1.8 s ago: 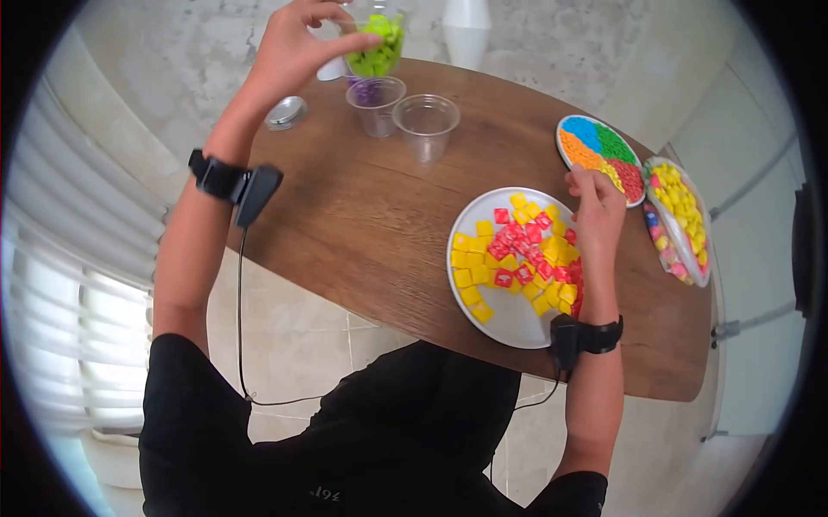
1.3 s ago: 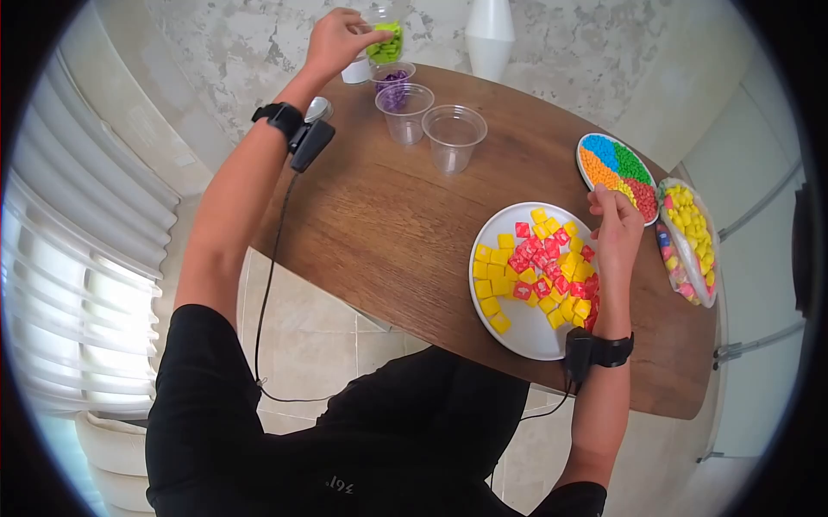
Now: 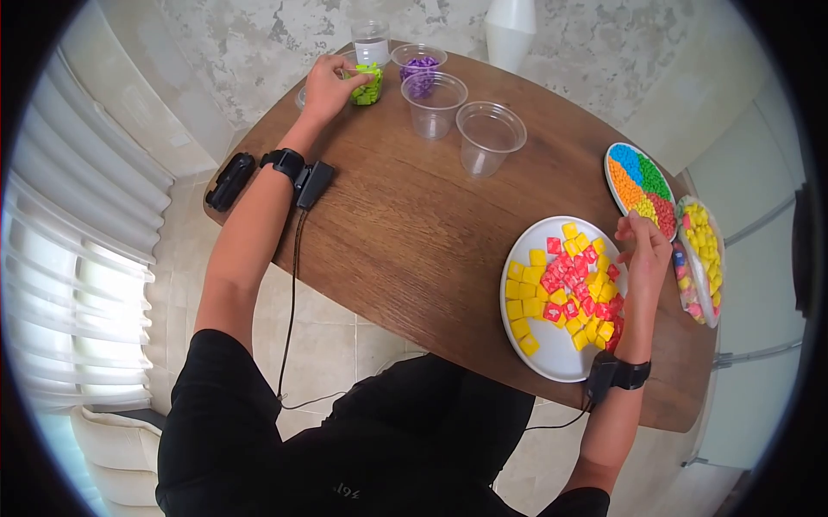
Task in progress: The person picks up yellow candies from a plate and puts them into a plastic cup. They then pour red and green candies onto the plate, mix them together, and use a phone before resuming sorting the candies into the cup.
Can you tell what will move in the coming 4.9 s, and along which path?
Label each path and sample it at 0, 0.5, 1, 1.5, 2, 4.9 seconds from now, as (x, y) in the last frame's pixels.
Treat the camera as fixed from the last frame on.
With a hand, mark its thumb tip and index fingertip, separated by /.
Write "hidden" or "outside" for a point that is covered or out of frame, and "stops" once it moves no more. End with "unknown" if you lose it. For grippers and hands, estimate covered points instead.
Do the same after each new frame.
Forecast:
left hand: (368, 82)/(351, 64) (380, 80)/(344, 43) (400, 67)/(366, 18) (393, 427)/(406, 406) (320, 417)/(325, 415) (347, 372)/(350, 376)
right hand: (633, 211)/(620, 222) (638, 213)/(623, 223) (634, 212)/(628, 247) (622, 215)/(619, 249) (581, 284)/(595, 291) (303, 414)/(310, 412)

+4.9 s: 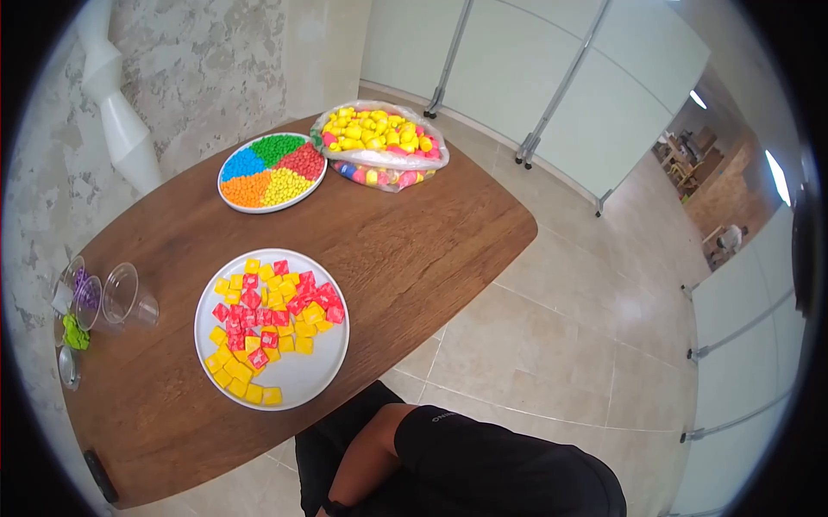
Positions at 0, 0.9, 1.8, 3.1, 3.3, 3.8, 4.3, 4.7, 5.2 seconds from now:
black and orange smartphone: hidden hidden hidden outside (265, 492) (281, 452) (277, 451) (280, 446) (281, 443)
left hand: (296, 501)/(303, 499) (293, 486)/(299, 485) (292, 479)/(296, 476) outside (258, 498)/(259, 488) (261, 451)/(275, 443) (251, 447)/(274, 436) (255, 443)/(276, 435) (259, 446)/(278, 438)
right hand: outside outside outside (242, 497)/(266, 495) (240, 452)/(250, 450) (253, 402)/(264, 399) (250, 399)/(262, 395) stops

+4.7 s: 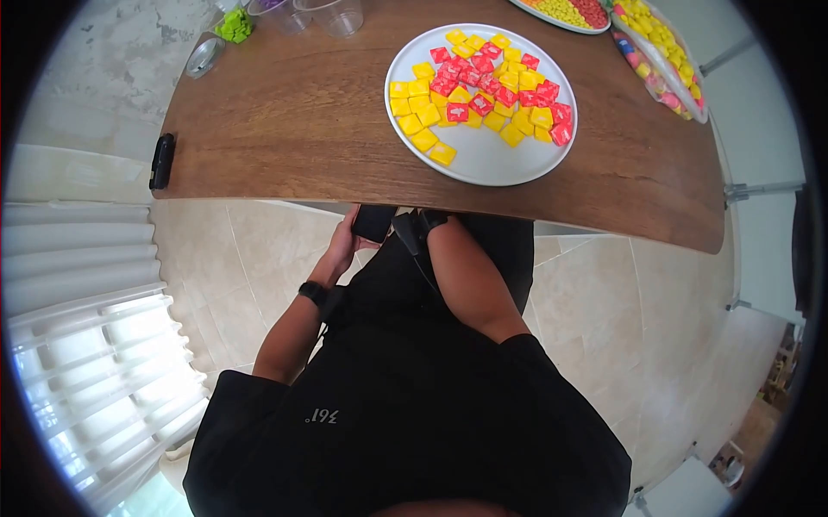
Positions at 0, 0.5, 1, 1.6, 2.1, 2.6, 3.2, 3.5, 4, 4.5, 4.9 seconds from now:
black and orange smartphone: (374, 221) (377, 219) (376, 220) (377, 219) (377, 219) (375, 222) (365, 228) (363, 230) (343, 251) (326, 329) (334, 321)
left hand: (353, 204)/(378, 210) (355, 208)/(377, 214) (371, 238)/(375, 231) (371, 242)/(376, 233) (370, 242)/(375, 234) (354, 202)/(370, 217) (361, 191)/(389, 209) (357, 193)/(383, 213) (351, 229)/(363, 237) (338, 340)/(341, 311) (341, 326)/(343, 293)
right hand: (388, 162)/(399, 166) (388, 162)/(400, 165) (389, 172)/(401, 173) (389, 174)/(401, 175) (389, 175)/(402, 176) (388, 173)/(401, 173) (385, 175)/(398, 174) (384, 179)/(397, 177) (378, 177)/(392, 176) (365, 183)/(380, 179) (367, 189)/(382, 196)

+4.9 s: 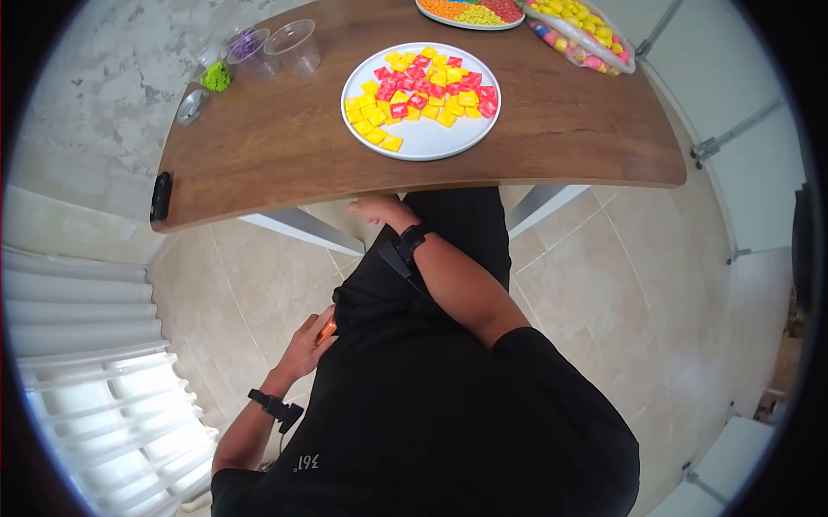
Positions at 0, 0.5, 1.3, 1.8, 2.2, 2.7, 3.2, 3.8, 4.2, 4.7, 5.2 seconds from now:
left hand: (335, 335)/(332, 302) (343, 320)/(337, 288) (352, 316)/(356, 295) (336, 334)/(328, 313) unknown
right hand: (344, 208)/(360, 215) (336, 299)/(356, 288) (342, 309)/(352, 302) (339, 303)/(348, 297) unknown

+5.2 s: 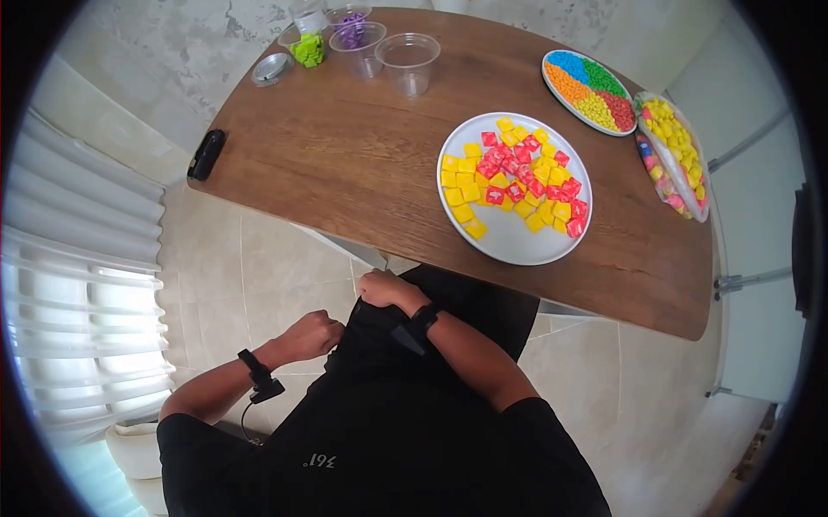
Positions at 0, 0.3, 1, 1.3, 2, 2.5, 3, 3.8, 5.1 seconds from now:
clear plastic cup: (360, 49) (360, 49) (360, 49) (360, 49) (497, 43) (505, 67) (501, 85) (509, 90) hidden
yellow square candy: (540, 136) (540, 136) (540, 136) (540, 136) (540, 136) (540, 136) (547, 141) (555, 90) (553, 38)
left hand: (336, 335)/(334, 336) (329, 348)/(328, 348) (297, 146)/(280, 99) (347, 70)/(343, 36) (483, 40)/(458, 30) (498, 85)/(482, 60) (504, 111)/(495, 57) (505, 122)/(510, 58) unknown
right hand: (364, 293)/(366, 295) (366, 287)/(367, 288) (318, 300)/(319, 300) (334, 301)/(340, 305) (555, 127)/(553, 126) (554, 138)/(540, 129) (549, 145)/(554, 139) (561, 107)/(555, 97) (531, 120)/(552, 53)

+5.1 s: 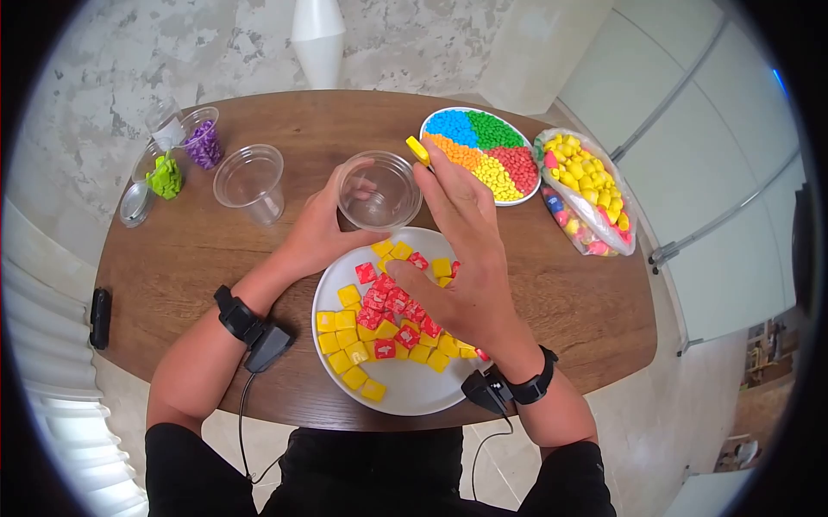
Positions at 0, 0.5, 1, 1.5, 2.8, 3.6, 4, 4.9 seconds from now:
yellow square candy: (418, 150) (388, 177) (377, 220) stops
yellow square candy: (401, 251) (401, 251) (401, 251) (401, 251) (395, 260) (413, 169) (411, 170) (403, 173)
right hand: (405, 265)/(420, 169) (395, 273)/(397, 192) (398, 267)/(397, 201) (426, 250)/(425, 246) (396, 277)/(402, 277) (411, 249)/(419, 189) (405, 253)/(412, 184) (398, 261)/(410, 191)

